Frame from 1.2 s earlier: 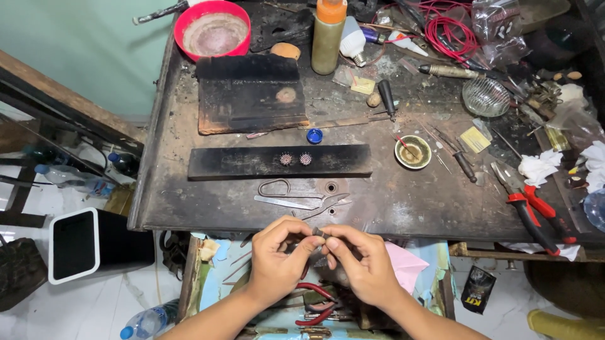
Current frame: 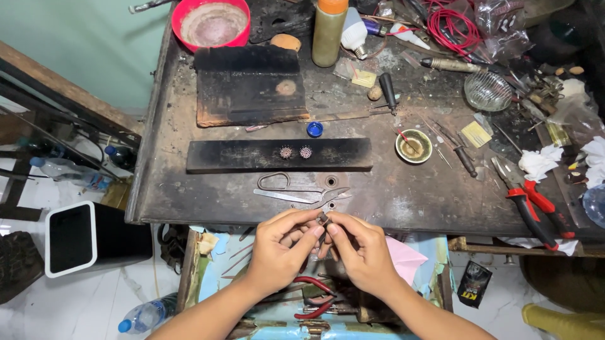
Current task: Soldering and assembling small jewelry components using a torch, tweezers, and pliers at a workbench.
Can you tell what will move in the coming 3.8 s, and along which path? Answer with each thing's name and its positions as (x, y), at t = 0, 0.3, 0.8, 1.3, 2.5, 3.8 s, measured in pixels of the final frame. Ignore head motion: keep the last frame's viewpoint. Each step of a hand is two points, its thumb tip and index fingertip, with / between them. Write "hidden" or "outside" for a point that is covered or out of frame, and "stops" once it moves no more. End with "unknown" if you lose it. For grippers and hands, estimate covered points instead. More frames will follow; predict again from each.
dark metal rod (punch): (322, 225) (321, 225) (323, 224) (328, 225) (324, 249) (439, 174)
left hand: (319, 231)/(322, 215) (319, 230)/(321, 217) (318, 229)/(314, 227) (316, 231)/(316, 231) (320, 249)/(325, 244) (318, 231)/(309, 211)
right hand: (331, 228)/(320, 220) (331, 228)/(319, 223) (334, 231)/(325, 224) (327, 238)/(327, 213) (325, 251)/(328, 248) (345, 216)/(341, 210)

